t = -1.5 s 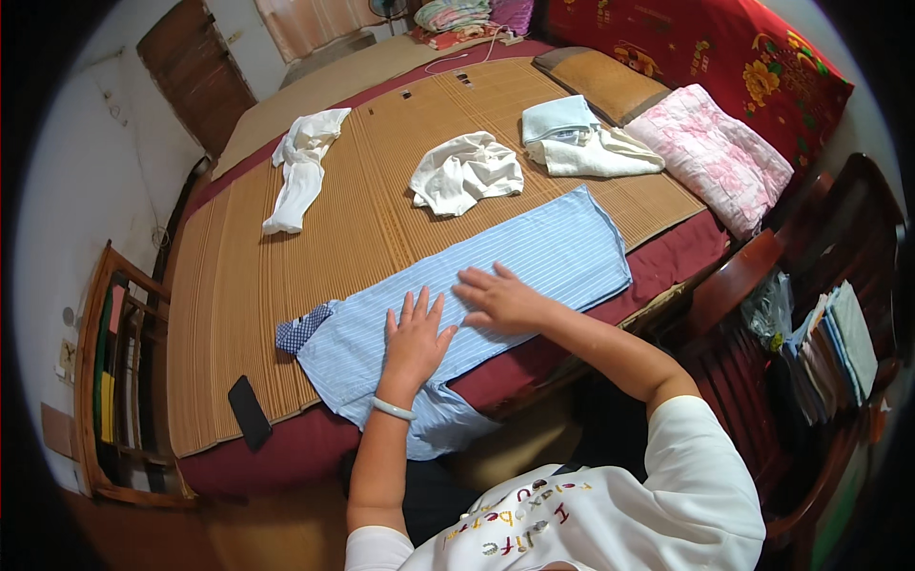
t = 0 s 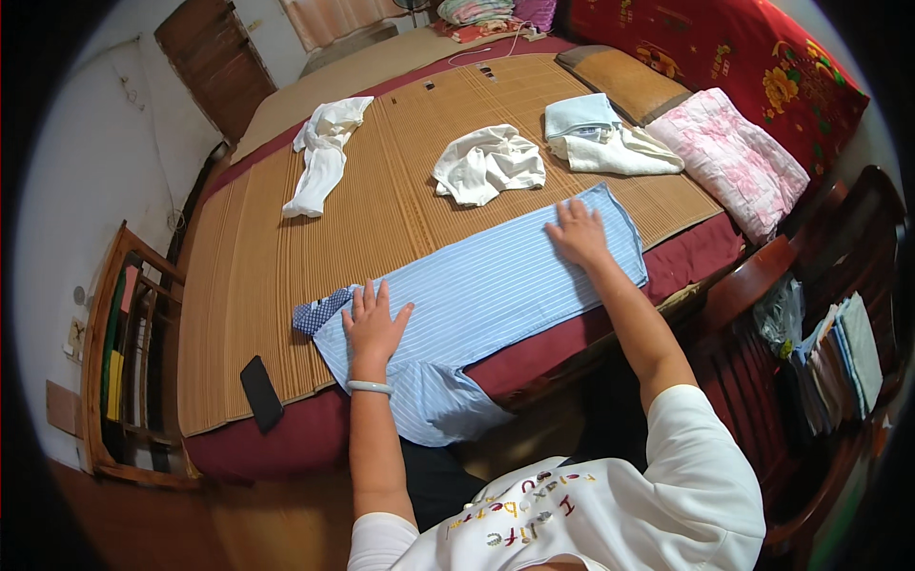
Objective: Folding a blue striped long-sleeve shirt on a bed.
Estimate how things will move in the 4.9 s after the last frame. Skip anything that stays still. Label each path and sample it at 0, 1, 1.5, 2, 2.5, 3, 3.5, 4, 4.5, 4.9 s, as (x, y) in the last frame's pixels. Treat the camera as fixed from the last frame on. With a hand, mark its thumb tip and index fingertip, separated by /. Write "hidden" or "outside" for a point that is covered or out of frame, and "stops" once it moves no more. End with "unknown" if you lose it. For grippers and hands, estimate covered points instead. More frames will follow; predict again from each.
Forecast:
right hand: (548, 225)/(562, 202) (558, 251)/(568, 222) (578, 238)/(591, 213) (578, 237)/(591, 213) (485, 297)/(477, 264) (585, 227)/(597, 205) (590, 225)/(601, 204) (554, 245)/(556, 221) (547, 247)/(547, 220) (584, 224)/(595, 204)

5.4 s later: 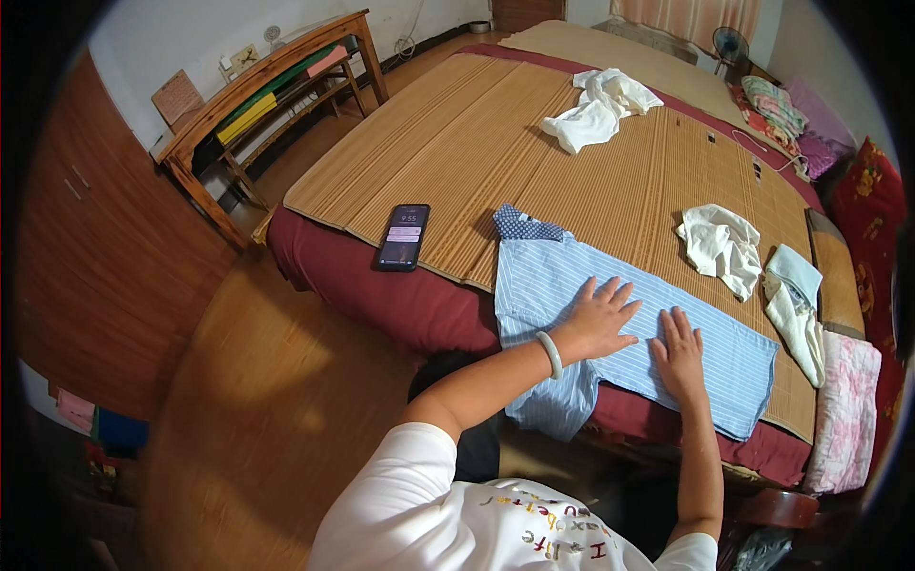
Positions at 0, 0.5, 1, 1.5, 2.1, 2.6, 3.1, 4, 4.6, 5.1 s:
left hand: (635, 340)/(637, 299) (603, 290)/(590, 250) (628, 361)/(636, 315) (589, 290)/(579, 249) (613, 337)/(624, 299) (582, 283)/(575, 244) (620, 346)/(624, 302) unknown
right hand: (655, 343)/(667, 314) (747, 365)/(762, 355) (645, 370)/(659, 336) (733, 367)/(751, 356) (638, 346)/(652, 315) (736, 344)/(757, 341) (644, 360)/(662, 328) (727, 368)/(747, 356) (728, 364)/(749, 355) (679, 332)/(692, 331)

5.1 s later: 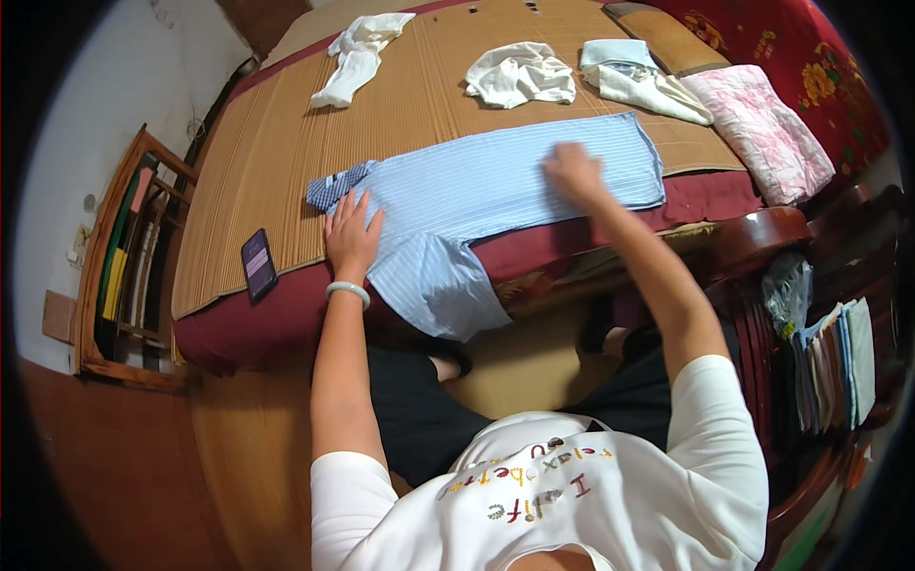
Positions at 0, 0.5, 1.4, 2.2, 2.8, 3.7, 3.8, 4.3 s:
left hand: (381, 213)/(365, 191) (378, 212)/(369, 192) (560, 214)/(537, 180) (395, 213)/(373, 195) (387, 221)/(369, 202) stops
right hand: (543, 164)/(558, 156) (483, 211)/(490, 174) (636, 177)/(647, 160) (628, 174)/(641, 160) (476, 189)/(480, 158) (494, 190)/(500, 161) (454, 222)/(453, 183) (617, 140)/(634, 125)

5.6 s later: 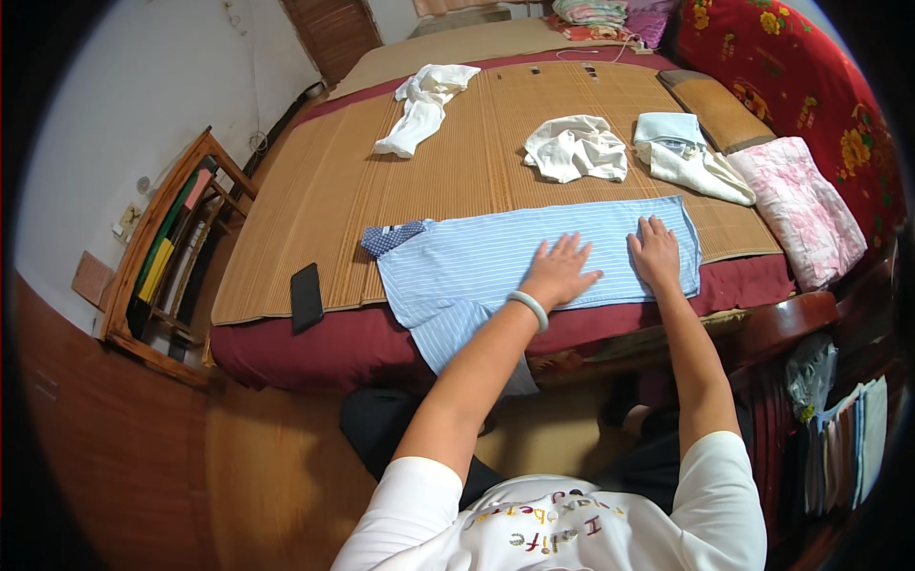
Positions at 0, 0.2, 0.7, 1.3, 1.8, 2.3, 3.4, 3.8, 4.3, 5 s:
left hand: (602, 276)/(590, 246) (521, 251)/(503, 222) (480, 245)/(453, 224) (500, 262)/(482, 234) (453, 264)/(427, 244) (501, 266)/(484, 237) unknown

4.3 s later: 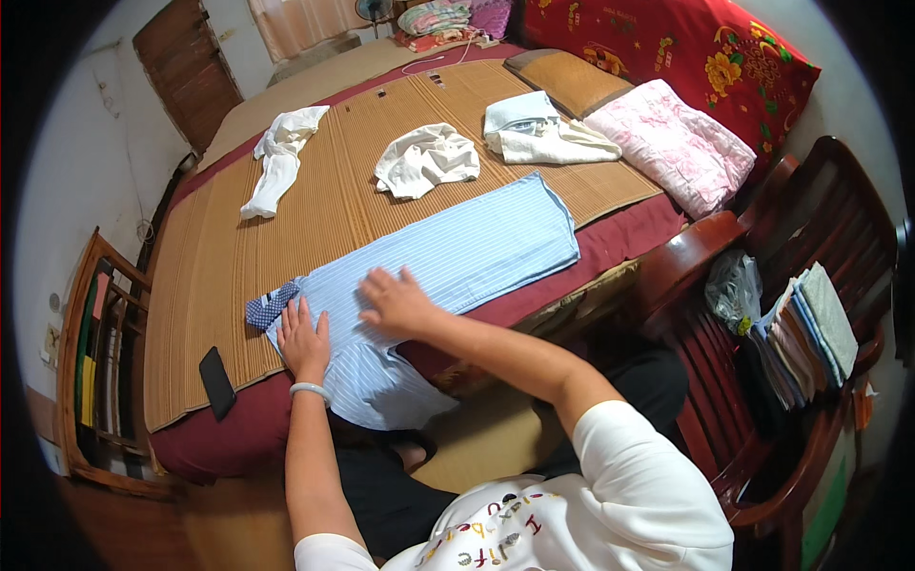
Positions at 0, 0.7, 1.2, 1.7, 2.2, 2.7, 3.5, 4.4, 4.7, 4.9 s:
right hand: (364, 317)/(365, 283) (529, 253)/(541, 223) (376, 329)/(368, 292) (512, 205)/(527, 183) (394, 288)/(398, 257) (484, 236)/(494, 210) (526, 222)/(537, 199) (524, 222)/(536, 199) (474, 236)/(486, 220) (369, 322)/(365, 287)

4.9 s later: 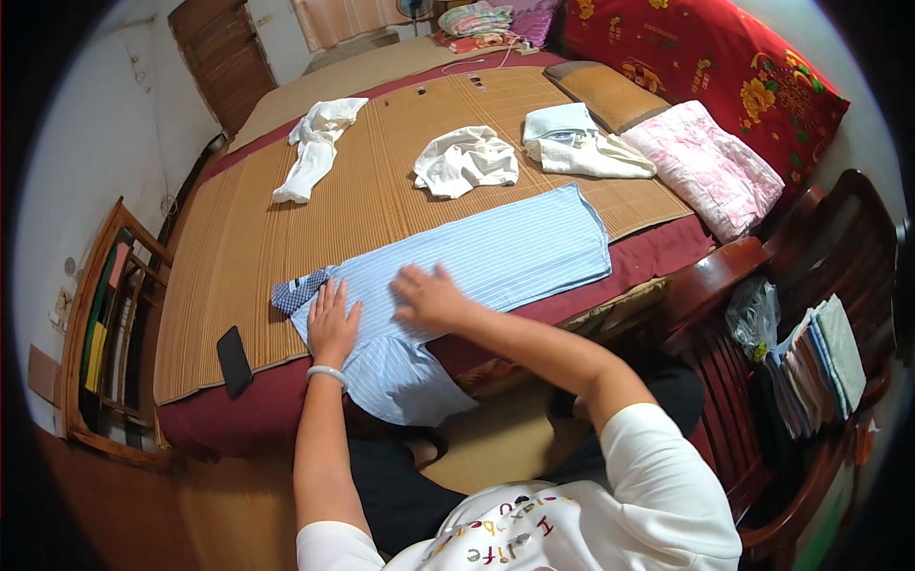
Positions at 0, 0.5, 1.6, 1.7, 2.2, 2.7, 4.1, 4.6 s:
left hand: (357, 305)/(340, 281) (354, 306)/(338, 283) (350, 307)/(335, 284) (351, 306)/(335, 284) (379, 291)/(349, 274) (516, 283)/(501, 252) (344, 320)/(324, 296) (344, 318)/(324, 296)
right hand: (399, 315)/(397, 280) (501, 233)/(513, 208) (480, 277)/(485, 247) (524, 256)/(533, 229) (552, 246)/(563, 221) unknown

